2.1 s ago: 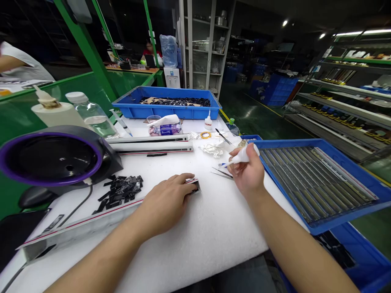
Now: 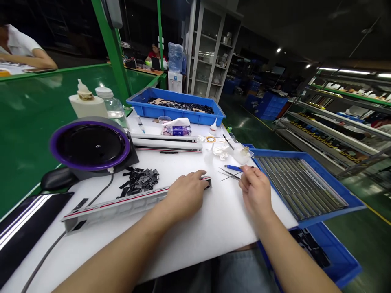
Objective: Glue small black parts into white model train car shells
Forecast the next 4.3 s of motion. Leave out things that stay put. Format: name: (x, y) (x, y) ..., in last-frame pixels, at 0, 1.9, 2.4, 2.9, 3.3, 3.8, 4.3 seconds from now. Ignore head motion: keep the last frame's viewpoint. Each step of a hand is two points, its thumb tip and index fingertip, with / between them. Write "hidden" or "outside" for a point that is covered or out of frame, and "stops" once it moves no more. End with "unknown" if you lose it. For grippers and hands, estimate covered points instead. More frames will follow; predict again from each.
white model train car shell with red stripe: (139, 202) (157, 203) (146, 199) (157, 200) stops
left hand: (201, 189)/(209, 188) (200, 201)/(205, 195) (200, 189)/(207, 189) (200, 199)/(207, 191) stops

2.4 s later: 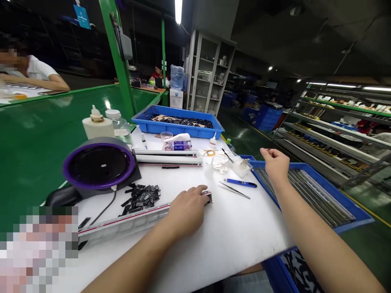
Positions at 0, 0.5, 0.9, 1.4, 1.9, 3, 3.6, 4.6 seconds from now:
white model train car shell with red stripe: (147, 218) (158, 219) (158, 219) (158, 219) (159, 218) (155, 209) (161, 218) (168, 211)
left hand: (200, 206)/(208, 205) (201, 216)/(207, 207) (202, 216)/(207, 208) (201, 216)/(206, 210) (202, 216)/(207, 210) (177, 205)/(185, 188) (183, 212)/(190, 199) (190, 209)/(199, 193)

